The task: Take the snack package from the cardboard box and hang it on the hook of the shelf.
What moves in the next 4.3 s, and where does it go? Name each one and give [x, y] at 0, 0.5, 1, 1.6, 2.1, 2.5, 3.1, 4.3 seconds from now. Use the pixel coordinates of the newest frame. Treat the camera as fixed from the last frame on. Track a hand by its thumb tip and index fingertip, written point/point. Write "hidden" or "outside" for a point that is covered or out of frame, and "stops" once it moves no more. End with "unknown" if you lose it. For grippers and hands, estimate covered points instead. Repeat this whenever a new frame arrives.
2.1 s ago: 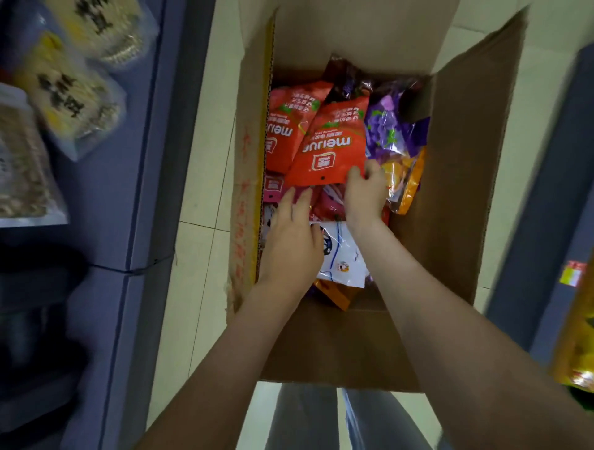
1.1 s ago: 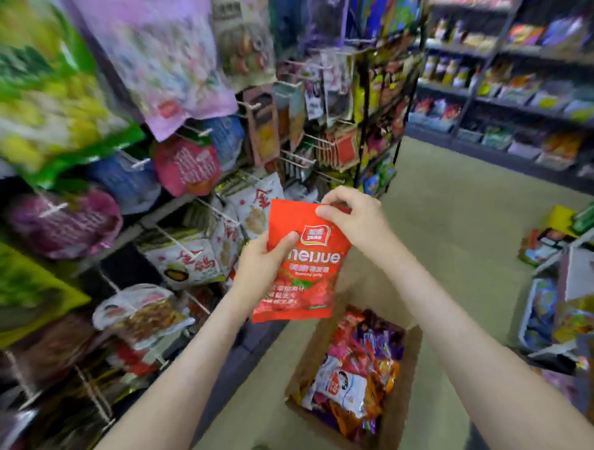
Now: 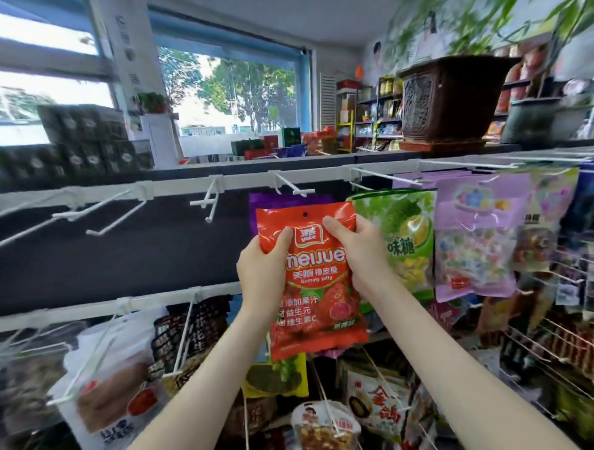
red Meijue gummy bag: [311, 278] [302, 275] [309, 262] [291, 280] stops
left hand: [290, 226]/[292, 236] [275, 222]/[272, 232] [283, 249]/[266, 228] [535, 436]/[538, 398] outside outside outside [559, 449]/outside
right hand: [323, 218]/[323, 222] [308, 216]/[309, 223] [310, 224]/[324, 220] [546, 407]/[544, 394] outside outside outside outside

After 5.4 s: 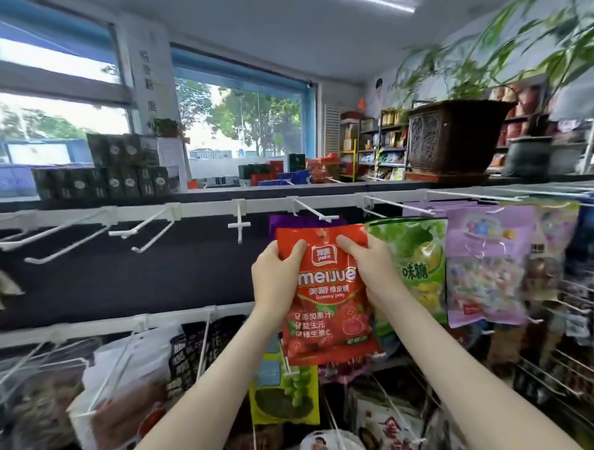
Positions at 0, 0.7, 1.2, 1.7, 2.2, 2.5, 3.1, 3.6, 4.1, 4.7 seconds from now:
red Meijue gummy bag: [327, 292] [321, 287] [311, 281] stops
pink Meijue lychee gummy bag: outside outside outside outside outside outside outside outside outside [475, 391]
left hand: [302, 238]/[304, 247] [293, 249]/[272, 235] [432, 344]/[430, 325] outside outside outside outside outside outside [444, 331]/[454, 340]
right hand: [336, 236]/[334, 237] [326, 232]/[328, 241] [441, 336]/[448, 314] outside outside outside outside outside outside [458, 320]/[462, 315]

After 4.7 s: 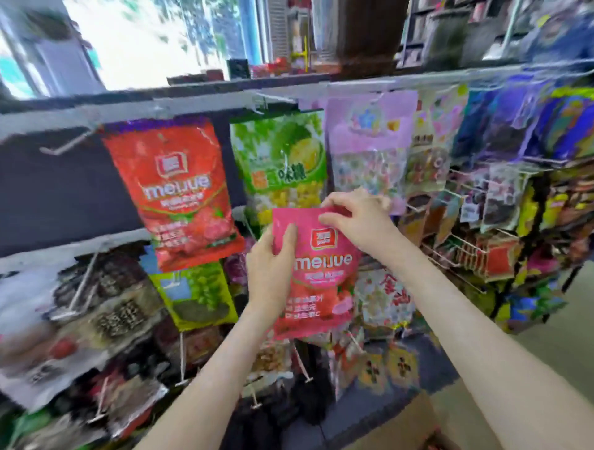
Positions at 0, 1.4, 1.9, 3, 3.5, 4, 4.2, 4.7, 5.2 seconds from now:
pink Meijue lychee gummy bag: [316, 272] [185, 202] [168, 196] stops
pink Meijue lychee gummy bag: outside outside outside outside outside outside outside [441, 395] [284, 301]
left hand: [294, 224]/[301, 231] [141, 145]/[110, 140] [298, 207]/[293, 185] outside outside outside [469, 445]/[468, 444] [429, 380]/[410, 382] [273, 297]/[274, 295]
right hand: [312, 212]/[315, 207] [164, 121]/[172, 117] [303, 194]/[309, 154] outside outside outside outside [463, 361]/[473, 344] [299, 257]/[295, 257]

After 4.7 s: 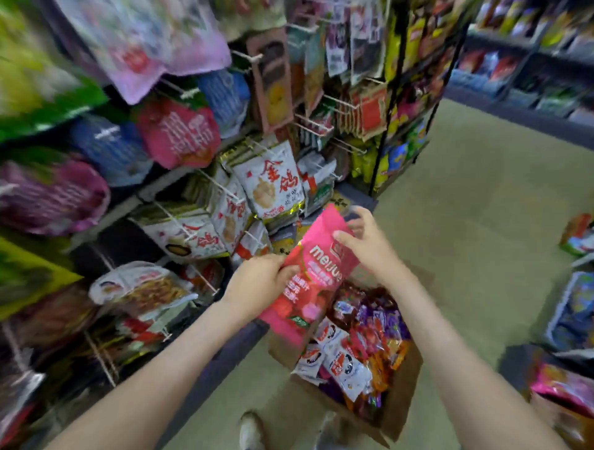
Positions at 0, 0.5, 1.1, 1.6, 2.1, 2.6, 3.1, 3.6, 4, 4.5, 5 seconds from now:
pink Meijue lychee gummy bag: [311, 274] [52, 250] outside outside outside outside outside outside stops
left hand: [298, 264]/[283, 272] outside/[2, 254] unknown
right hand: [330, 232]/[341, 210] [10, 176]/outside unknown

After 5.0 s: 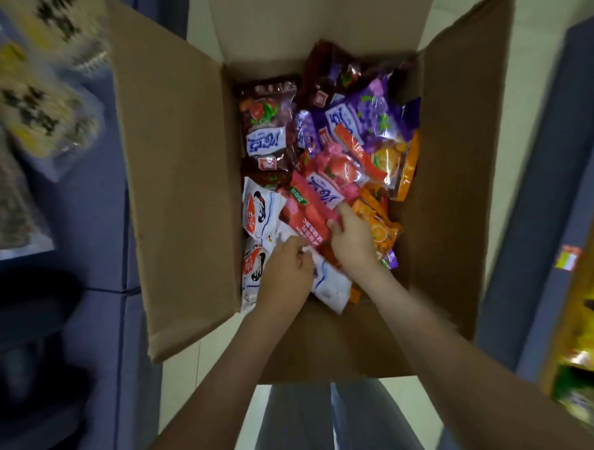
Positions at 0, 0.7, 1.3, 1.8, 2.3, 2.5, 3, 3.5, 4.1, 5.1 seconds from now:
white White Rabbit candy bag: [318, 274] [313, 290] [313, 290] hidden hidden hidden hidden hidden hidden hidden

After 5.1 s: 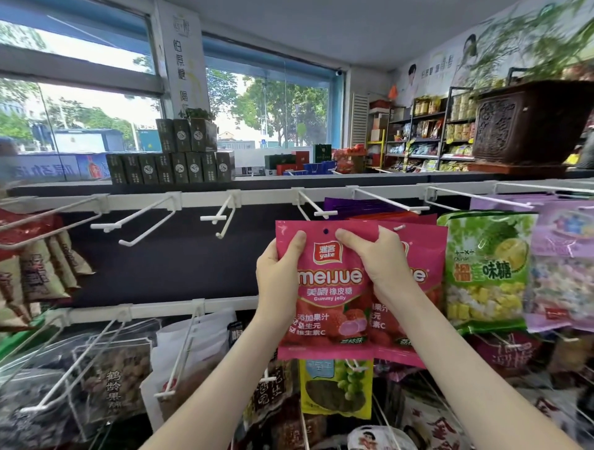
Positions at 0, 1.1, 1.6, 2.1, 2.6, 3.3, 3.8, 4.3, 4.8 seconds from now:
pink Meijue lychee gummy bag: [327, 289] [307, 272] [300, 270] [300, 268] [301, 265] hidden hidden hidden hidden
left hand: [305, 234]/[308, 236] [286, 216]/[291, 225] [284, 220]/[285, 236] [288, 262]/[286, 260] [290, 293]/[277, 248] outside outside outside outside
right hand: [335, 230]/[337, 229] [317, 214]/[327, 216] [304, 251]/[330, 215] [293, 274]/[320, 226] [306, 287]/[313, 239] outside outside outside outside

